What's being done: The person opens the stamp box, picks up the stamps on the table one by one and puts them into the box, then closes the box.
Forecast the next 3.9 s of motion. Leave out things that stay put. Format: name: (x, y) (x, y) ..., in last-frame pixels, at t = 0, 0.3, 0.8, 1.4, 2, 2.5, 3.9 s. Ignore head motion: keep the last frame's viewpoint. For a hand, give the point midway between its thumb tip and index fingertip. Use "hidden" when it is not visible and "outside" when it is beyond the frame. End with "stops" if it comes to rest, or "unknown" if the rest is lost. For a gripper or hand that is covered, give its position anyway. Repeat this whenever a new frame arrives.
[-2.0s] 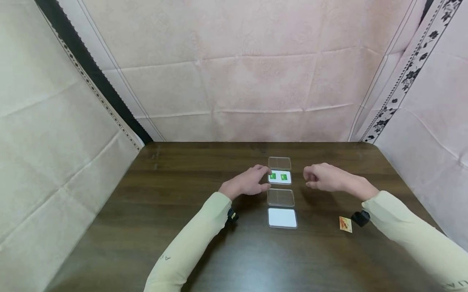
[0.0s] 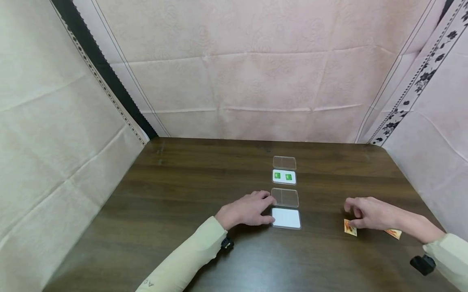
orange and yellow postage stamp: (350, 228) (350, 228) (350, 226) (350, 226) (352, 226) (350, 223) (334, 212)
right hand: (344, 220) (345, 222) (344, 226) (346, 227) (346, 225) (344, 223) (332, 211)

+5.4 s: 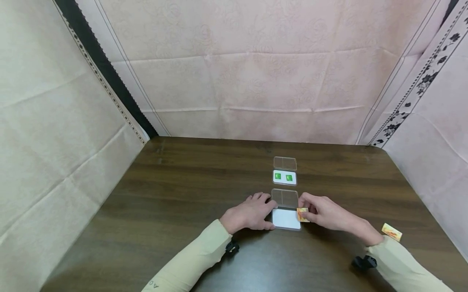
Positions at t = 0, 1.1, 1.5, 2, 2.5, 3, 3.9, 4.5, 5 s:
orange and yellow postage stamp: (303, 214) (292, 217) stops
right hand: (300, 213) (289, 215) (287, 216) (287, 216) (287, 215) (292, 210) (303, 210) (309, 204) (317, 204)

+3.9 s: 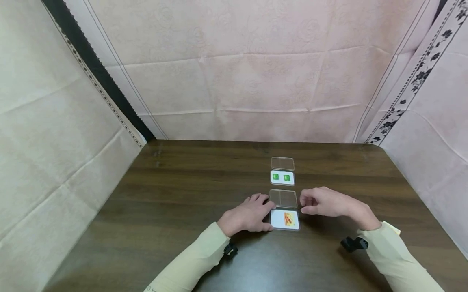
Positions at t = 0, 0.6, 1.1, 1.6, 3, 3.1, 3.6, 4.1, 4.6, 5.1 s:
right hand: (301, 210) (306, 203) (315, 203) (327, 205) (355, 211) (359, 212) (369, 220) (377, 223) (379, 224) (380, 226)

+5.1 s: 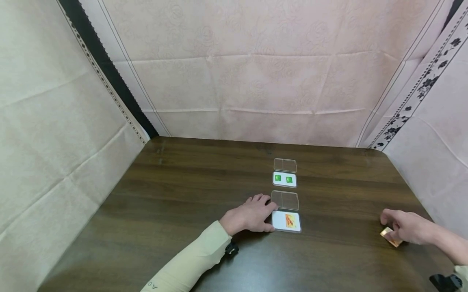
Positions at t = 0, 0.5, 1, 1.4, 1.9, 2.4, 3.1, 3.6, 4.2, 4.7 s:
orange and yellow postage stamp: (391, 237) (392, 236) (384, 227) (371, 218) (353, 213) (340, 211) (324, 206) (311, 207) (299, 209) (289, 210)
right hand: (382, 231) (390, 231) (379, 224) (365, 217) (351, 213) (338, 208) (321, 205) (309, 206) (297, 208) (288, 208)

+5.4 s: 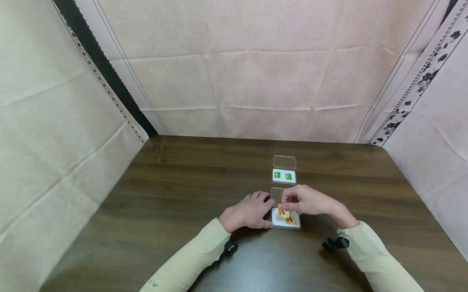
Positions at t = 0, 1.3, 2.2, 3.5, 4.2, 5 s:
right hand: (281, 209) (277, 214) (278, 213) (283, 209) (290, 203) (293, 196)

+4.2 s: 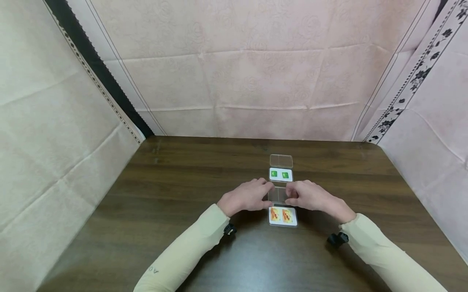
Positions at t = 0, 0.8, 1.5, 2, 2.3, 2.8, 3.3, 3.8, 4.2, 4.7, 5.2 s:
left hand: (271, 198) (272, 192) (273, 194) (273, 194) (272, 196) (272, 195) (274, 193) (274, 195) (275, 200) (272, 208) (273, 212)
right hand: (286, 202) (290, 194) (287, 195) (285, 195) (284, 195) (285, 195) (286, 194) (287, 196) (288, 201) (288, 211) (287, 215)

